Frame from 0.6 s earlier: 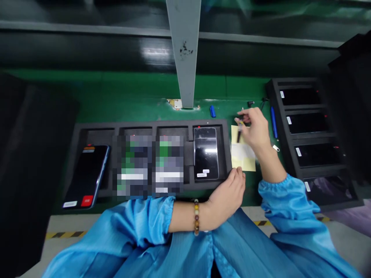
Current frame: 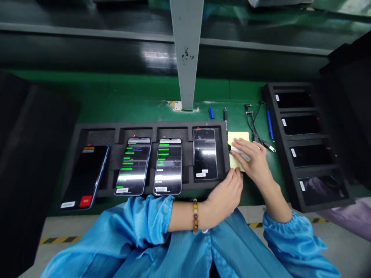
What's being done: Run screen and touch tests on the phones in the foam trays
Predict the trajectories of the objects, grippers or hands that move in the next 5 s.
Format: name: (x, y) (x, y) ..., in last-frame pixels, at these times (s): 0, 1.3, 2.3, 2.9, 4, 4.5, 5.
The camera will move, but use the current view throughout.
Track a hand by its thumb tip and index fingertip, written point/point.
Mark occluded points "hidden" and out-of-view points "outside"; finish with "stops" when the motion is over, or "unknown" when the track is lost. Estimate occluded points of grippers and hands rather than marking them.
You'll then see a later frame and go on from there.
black foam tray: (151, 158) (151, 158) (166, 161) (152, 165) (168, 155) (171, 156) (163, 163)
blue-edged smartphone: (86, 177) (86, 177) (86, 177) (98, 194) (108, 177) (108, 169) (100, 173)
smartphone with green test list: (133, 166) (133, 166) (133, 166) (133, 166) (152, 165) (151, 167) (147, 168)
smartphone with green test list: (168, 166) (168, 166) (168, 166) (168, 166) (187, 160) (185, 162) (184, 163)
dark-screen smartphone with white labels: (205, 154) (205, 154) (205, 154) (205, 154) (215, 147) (213, 148) (210, 144)
small white sticker label: hidden hidden (133, 169) (117, 171) hidden (97, 160) (97, 160)
left hand: (238, 196)/(243, 175) (241, 203)/(241, 181) (32, 206)/(76, 192) (51, 209)/(86, 198) (111, 204)/(83, 176) (113, 195)/(81, 170) (94, 192)/(79, 171)

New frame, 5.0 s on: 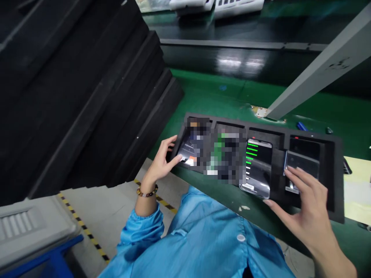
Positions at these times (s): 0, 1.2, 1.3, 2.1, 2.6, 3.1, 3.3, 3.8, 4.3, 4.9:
blue-edged smartphone: (192, 144) (196, 141) (197, 141) (198, 135) stops
smartphone with green test list: (224, 154) (224, 154) (224, 154) (224, 155) (226, 148) stops
smartphone with green test list: (256, 168) (256, 168) (256, 168) (256, 166) (258, 156) stops
left hand: (180, 155)/(176, 137) (201, 141)/(196, 118) (201, 141)/(197, 119) (216, 177)/(218, 145) (221, 171)/(223, 131) (190, 160)/(181, 131) (190, 150)/(180, 127) (209, 159)/(223, 146) (210, 155)/(222, 145) (211, 154)/(224, 139)
right hand: (265, 196)/(287, 170) (265, 193)/(285, 168) (265, 193)/(285, 168) (255, 191)/(276, 164) (261, 175)/(283, 153) (268, 173)/(278, 154) (273, 172)/(278, 154) (268, 170)/(262, 155) (268, 169)/(263, 151) (270, 170)/(266, 149)

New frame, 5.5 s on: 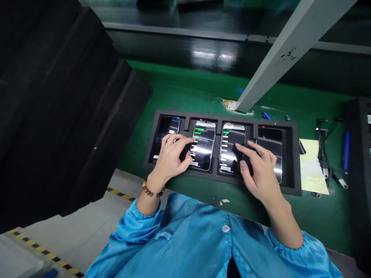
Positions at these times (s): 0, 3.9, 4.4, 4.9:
smartphone with green test list: (202, 145) (199, 164) stops
smartphone with green test list: (232, 149) (232, 149) (234, 157) (233, 157)
black OTG cable with USB drive: hidden hidden (291, 216) (275, 205)
left hand: (187, 151)/(195, 141) (199, 162)/(212, 152) (239, 134)/(236, 134) (241, 133)/(233, 137)

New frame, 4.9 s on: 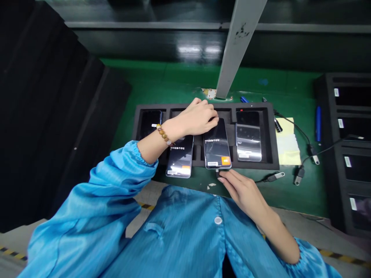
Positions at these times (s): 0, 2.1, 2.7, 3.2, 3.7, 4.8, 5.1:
smartphone with green test list: (180, 154) (182, 154) (182, 155) (182, 155) (182, 145) stops
black OTG cable with USB drive: (255, 181) (246, 178) stops
black OTG cable with USB drive: (325, 150) (226, 195) (182, 183) (181, 182) (192, 183) stops
left hand: (218, 118)/(214, 124) (188, 134)/(188, 127) (189, 135)/(188, 129) (190, 133)/(188, 128) (137, 144)/(136, 135) (144, 128)/(140, 123) (164, 157)/(170, 150)
right hand: (221, 180)/(218, 177) (223, 205)/(219, 201) (180, 189)/(187, 191) (178, 187)/(184, 190) (270, 166)/(263, 151) (254, 155)/(243, 143) (243, 169)/(229, 156)

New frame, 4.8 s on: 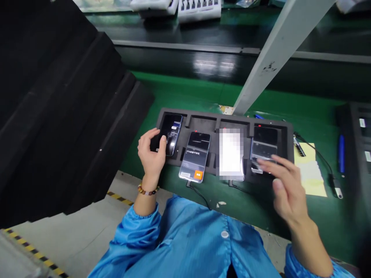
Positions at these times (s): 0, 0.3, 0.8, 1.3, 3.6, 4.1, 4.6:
left hand: (163, 138)/(160, 133) (180, 169)/(186, 163) (183, 170)/(191, 166) (183, 167)/(192, 163) (167, 145)/(173, 137) (160, 134)/(160, 128) (167, 163)/(167, 173)
right hand: (271, 179)/(259, 165) (257, 193)/(244, 177) (257, 186)/(245, 169) (254, 171)/(244, 156) unknown

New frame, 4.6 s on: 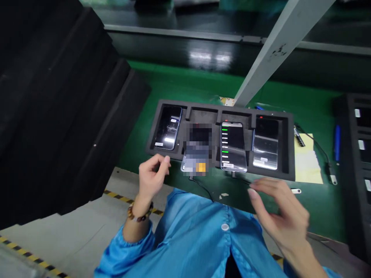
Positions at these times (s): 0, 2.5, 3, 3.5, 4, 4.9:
black OTG cable with USB drive: (255, 184) (271, 187) (275, 190) (278, 195) (269, 192) (257, 198)
right hand: (253, 199)/(253, 194) (214, 162)/(229, 168) (223, 167)/(231, 169) (228, 171)/(232, 173) (229, 173)/(234, 177) (225, 198)/(219, 194)

